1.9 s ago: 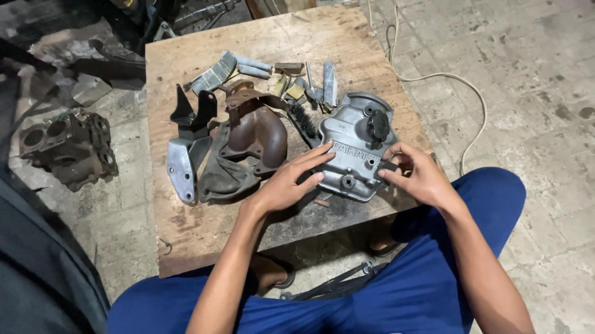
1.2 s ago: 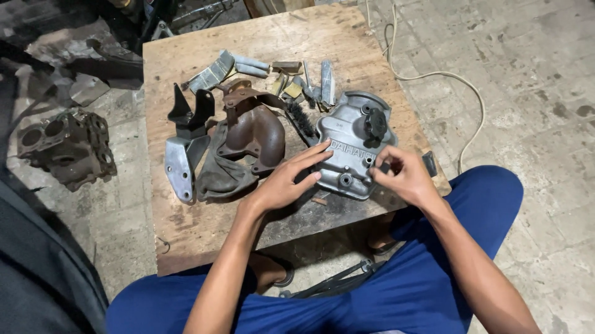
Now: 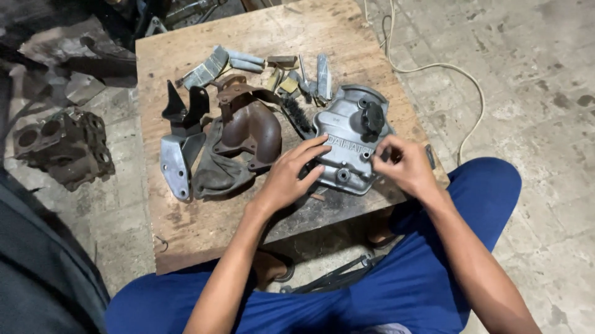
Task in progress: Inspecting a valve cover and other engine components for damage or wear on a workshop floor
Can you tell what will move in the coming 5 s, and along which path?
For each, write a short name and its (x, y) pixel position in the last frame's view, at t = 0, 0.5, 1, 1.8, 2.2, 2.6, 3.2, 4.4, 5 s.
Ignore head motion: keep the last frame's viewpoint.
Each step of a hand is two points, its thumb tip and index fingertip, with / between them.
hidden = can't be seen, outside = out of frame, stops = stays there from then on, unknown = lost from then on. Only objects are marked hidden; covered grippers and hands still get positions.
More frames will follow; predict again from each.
small dark folded sandpaper: (385, 156) (384, 153) (386, 153) (381, 156) (380, 154) (376, 161) (380, 156) (379, 157) (396, 142)
right hand: (372, 160)/(376, 152) (369, 158)/(375, 151) (374, 157)/(379, 149) (374, 161)/(380, 145) (372, 160)/(378, 144) (366, 169)/(367, 145) (369, 162)/(366, 145) (369, 166)/(369, 145) (386, 148)/(389, 131)

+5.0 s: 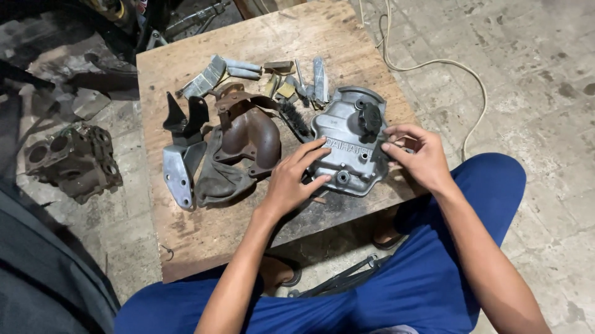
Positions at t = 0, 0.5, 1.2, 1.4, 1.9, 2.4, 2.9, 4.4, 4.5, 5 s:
small dark folded sandpaper: (395, 142) (384, 161) (386, 162) (391, 151) (385, 160) (385, 158) (384, 160) (382, 162) (380, 165) (382, 155)
right hand: (385, 149)/(387, 131) (375, 168)/(376, 167) (377, 170)/(379, 166) (381, 155)/(384, 153) (377, 165)/(380, 159) (375, 163)/(378, 157) (374, 167)/(379, 161) (371, 165)/(370, 156) (371, 170)/(372, 163) (370, 162)/(374, 156)

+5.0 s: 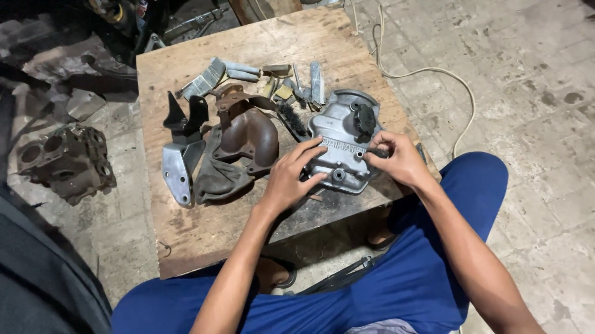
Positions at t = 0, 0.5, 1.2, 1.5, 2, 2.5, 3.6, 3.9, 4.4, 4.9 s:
left hand: (326, 176)/(325, 149) (325, 177)/(325, 150) (326, 176)/(325, 149) (326, 175)/(325, 147) (326, 175)/(325, 148) (326, 175)/(325, 148) (327, 176)/(326, 149) (327, 176)/(326, 149) (315, 161)/(311, 130) (361, 222)/(372, 201)

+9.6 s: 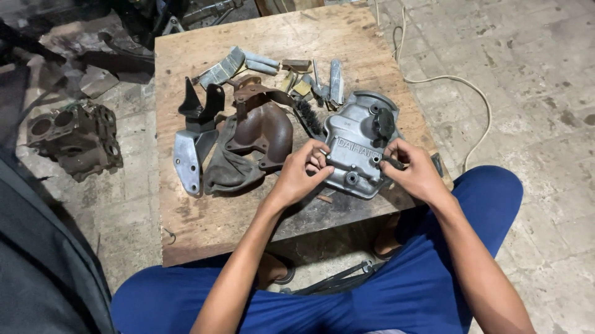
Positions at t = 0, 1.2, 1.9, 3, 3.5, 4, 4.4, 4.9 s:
small dark folded sandpaper: (393, 162) (388, 165) (383, 169) (392, 161) (389, 162) (390, 162) (391, 159) (395, 157)
left hand: (330, 170)/(327, 151) (338, 165)/(318, 162) stops
right hand: (383, 164)/(387, 157) (380, 169)/(383, 148) (378, 173)/(379, 149) (382, 163)/(376, 148) (384, 169)/(381, 148) (380, 169)/(376, 152) (380, 169)/(377, 151) (385, 162)/(380, 145)

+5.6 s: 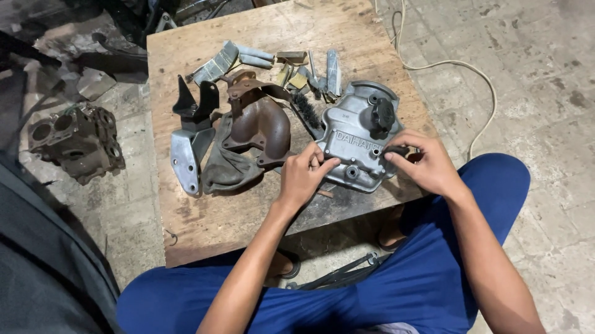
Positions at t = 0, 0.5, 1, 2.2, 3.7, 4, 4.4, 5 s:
small dark folded sandpaper: (397, 150) (392, 158) (401, 142) (390, 161) (388, 160) (391, 155) (394, 150) (392, 159)
right hand: (389, 157)/(386, 151) (382, 167)/(394, 167) (397, 149)/(399, 147) (384, 163)/(385, 155) (381, 162)/(382, 156) (384, 162)/(384, 155) (388, 157)/(388, 148) (386, 163)/(390, 155)

